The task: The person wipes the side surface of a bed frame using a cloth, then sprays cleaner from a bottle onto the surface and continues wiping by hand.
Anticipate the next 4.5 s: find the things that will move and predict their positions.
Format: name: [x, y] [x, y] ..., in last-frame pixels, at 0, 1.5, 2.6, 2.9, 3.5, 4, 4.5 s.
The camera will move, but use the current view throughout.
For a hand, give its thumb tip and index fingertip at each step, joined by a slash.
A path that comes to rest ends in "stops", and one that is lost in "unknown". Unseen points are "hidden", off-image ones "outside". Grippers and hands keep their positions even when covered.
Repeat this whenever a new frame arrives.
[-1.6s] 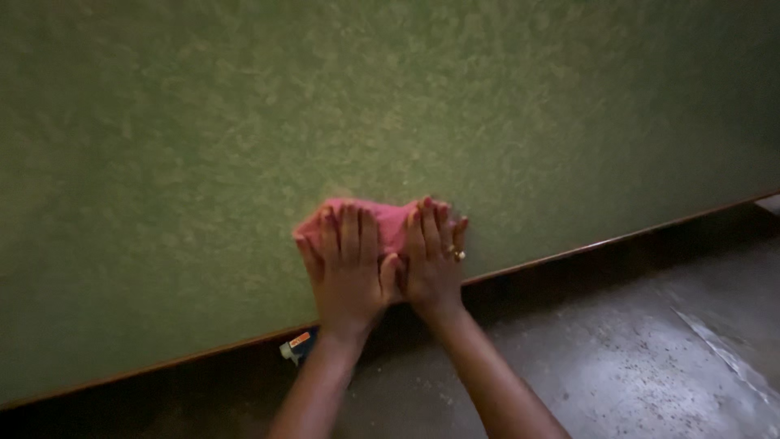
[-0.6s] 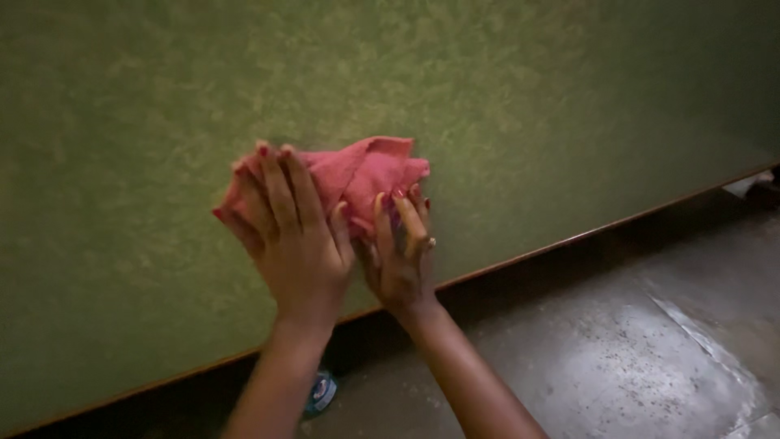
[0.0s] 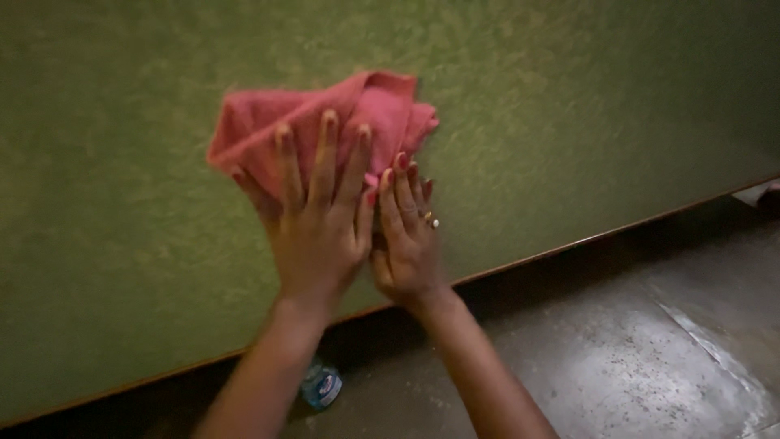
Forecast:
pink cloth: [324, 137] [334, 122] [348, 129] [347, 124] [358, 83] [359, 15] [354, 100]
left hand: [368, 183]/[358, 129] [385, 208]/[366, 144] [393, 208]/[379, 144] [397, 207]/[380, 142] [410, 167]/[393, 95] [413, 98]/[401, 15] [391, 175]/[387, 111]
right hand: [381, 226]/[391, 171] [383, 210]/[398, 155] [389, 211]/[409, 162] [392, 208]/[409, 158] [384, 198]/[419, 142] [379, 194]/[418, 134] [380, 190]/[408, 135]

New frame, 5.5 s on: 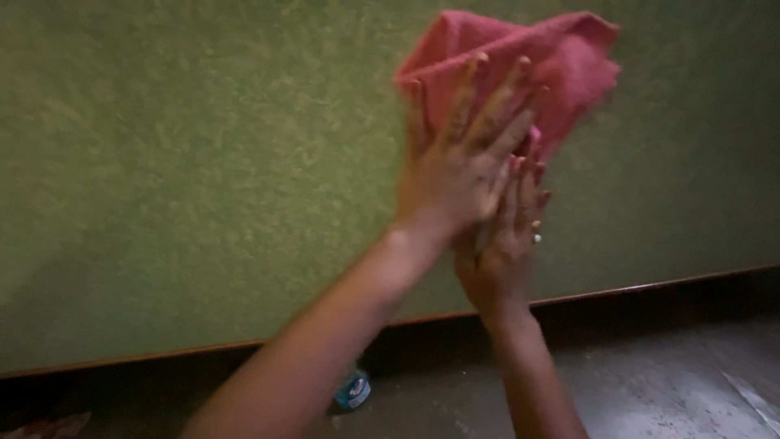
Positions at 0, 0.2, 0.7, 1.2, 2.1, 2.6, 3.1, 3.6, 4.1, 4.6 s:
pink cloth: [509, 79] [492, 148] [529, 107] [529, 59] [536, 72] [502, 201] [509, 194] [490, 177] [468, 146] [467, 145]
left hand: [521, 153]/[540, 95] [488, 223]/[511, 170] [519, 196]/[542, 140] [530, 149]/[561, 82] [539, 158]/[566, 93] [494, 259]/[519, 211] [505, 246]/[524, 203] [485, 233]/[499, 190] [466, 208]/[484, 161] [466, 206]/[488, 165]
right hand: [461, 215]/[514, 167] [467, 221]/[527, 184] [497, 186]/[565, 144] [492, 181]/[562, 128] [483, 193]/[564, 131] [510, 244]/[544, 185] [526, 234]/[571, 191] [552, 236]/[605, 196] [523, 227]/[573, 190] [512, 235]/[554, 199]

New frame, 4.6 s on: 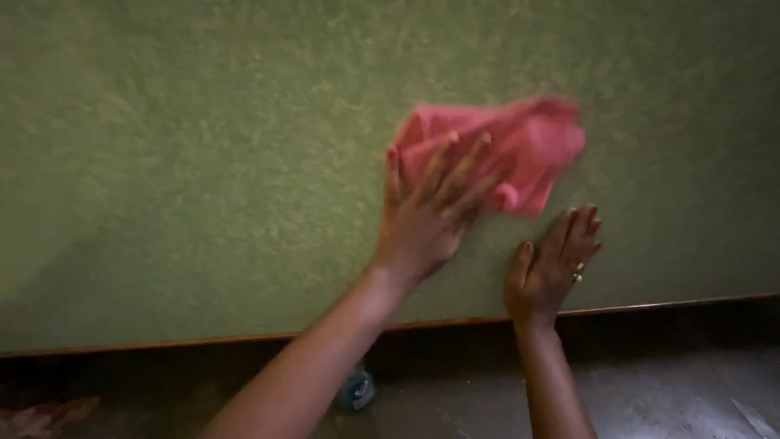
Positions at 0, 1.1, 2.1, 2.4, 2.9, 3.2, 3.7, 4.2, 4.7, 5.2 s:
pink cloth: [490, 154] [489, 214] [513, 234] [512, 88] [558, 80] [571, 168] [563, 134] [571, 6] [511, 237] [582, 174]
left hand: [485, 213]/[509, 175] [482, 261]/[505, 225] [491, 271]/[527, 239] [521, 170]/[534, 118] [572, 161]/[607, 92] [578, 229]/[607, 172] [558, 206]/[578, 150] [564, 77]/outside [484, 277]/[519, 243] [553, 206]/[597, 185]
right hand: [528, 244]/[573, 211] [535, 247]/[592, 230] [521, 260]/[591, 238] [532, 253]/[590, 231] [531, 250]/[588, 227] [527, 246]/[582, 225] [531, 249]/[589, 227] [535, 250]/[596, 227] [516, 267]/[579, 240] [553, 273]/[625, 250]

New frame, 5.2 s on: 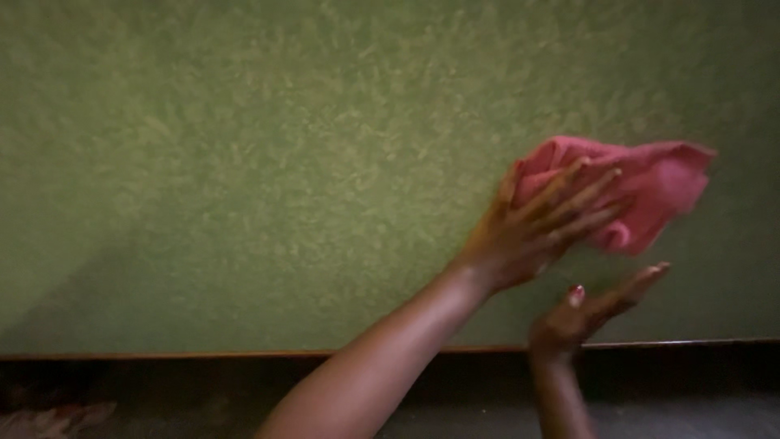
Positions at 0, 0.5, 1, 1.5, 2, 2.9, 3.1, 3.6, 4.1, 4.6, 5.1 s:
pink cloth: [612, 190] [601, 215] [656, 168] [703, 60] [628, 183] [592, 265] [563, 268] [572, 264] [576, 222] [618, 201] [618, 204]
left hand: [580, 221]/[628, 202] [545, 254]/[572, 192] [547, 218]/[556, 153] [544, 220]/[561, 154] [525, 268]/[535, 207] [493, 224]/[503, 169] [495, 224]/[506, 169] [489, 231]/[508, 182] [493, 228]/[504, 178] [532, 193]/[554, 129] [534, 196]/[551, 133]
right hand: [577, 287]/[653, 270] [541, 255]/[590, 211] [562, 196]/[612, 156] [574, 87]/[629, 43] [553, 212]/[609, 180] [532, 279]/[595, 259] [508, 285]/[556, 260] [504, 277]/[548, 254] [508, 250]/[559, 213] [530, 239]/[604, 193] [523, 243]/[600, 197]

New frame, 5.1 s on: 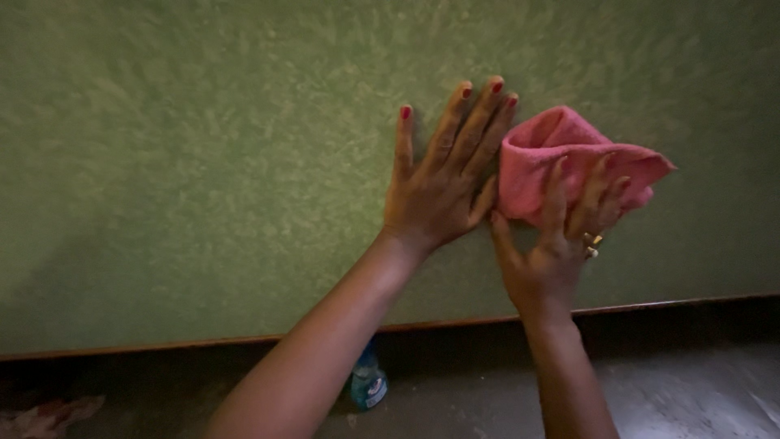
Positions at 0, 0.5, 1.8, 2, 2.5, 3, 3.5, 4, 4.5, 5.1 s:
pink cloth: [578, 168] [605, 166] [565, 168] [569, 167] [557, 173] [549, 175] [559, 174] [492, 200] [493, 204] [476, 209]
left hand: [499, 165]/[511, 100] [498, 170]/[507, 103] [490, 169]/[496, 104] [489, 167]/[496, 103] [490, 169]/[494, 107] [480, 185]/[483, 123] [466, 248]/[474, 193] [396, 281]/[400, 224] [417, 290]/[414, 232] [425, 272]/[406, 214]
right hand: [492, 214]/[561, 162] [533, 198]/[603, 163] [497, 206]/[543, 167] [500, 210]/[543, 167] [495, 211]/[538, 170] [486, 214]/[526, 174] [494, 210]/[538, 169] [455, 241]/[464, 200] [461, 246]/[462, 212] [442, 255]/[452, 213]

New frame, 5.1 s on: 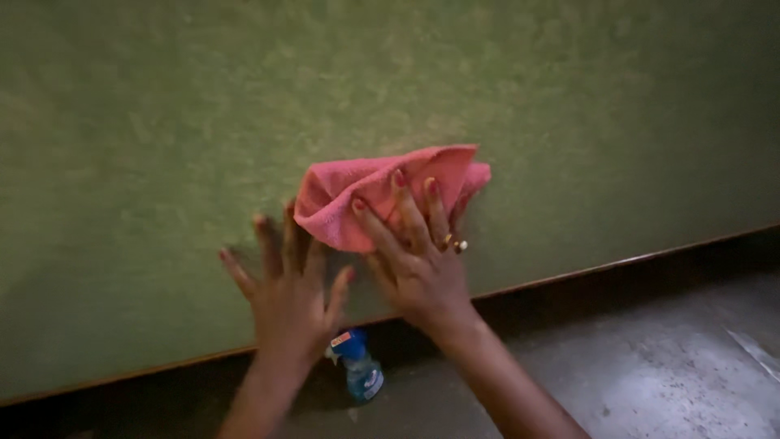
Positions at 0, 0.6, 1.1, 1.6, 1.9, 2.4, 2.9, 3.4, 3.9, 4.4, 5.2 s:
pink cloth: [388, 198] [408, 183] [451, 160] [451, 159] [411, 191] [424, 181] [475, 155] [437, 178] [411, 198] [413, 201] [456, 172]
left hand: [353, 273]/[319, 217] [361, 265]/[327, 209] [361, 266]/[335, 205] [363, 267]/[335, 207] [361, 270]/[334, 212] [360, 267]/[334, 208] [362, 270]/[333, 210] [361, 270]/[335, 209] [361, 272]/[334, 216] stops
right hand: [364, 252]/[361, 207] [384, 231]/[377, 194] [413, 210]/[425, 161] [413, 209]/[418, 165] [388, 234]/[390, 190] [399, 224]/[404, 182] [427, 206]/[479, 152] [408, 219]/[439, 164] [385, 240]/[409, 183] [397, 236]/[412, 182] [409, 217]/[444, 161]

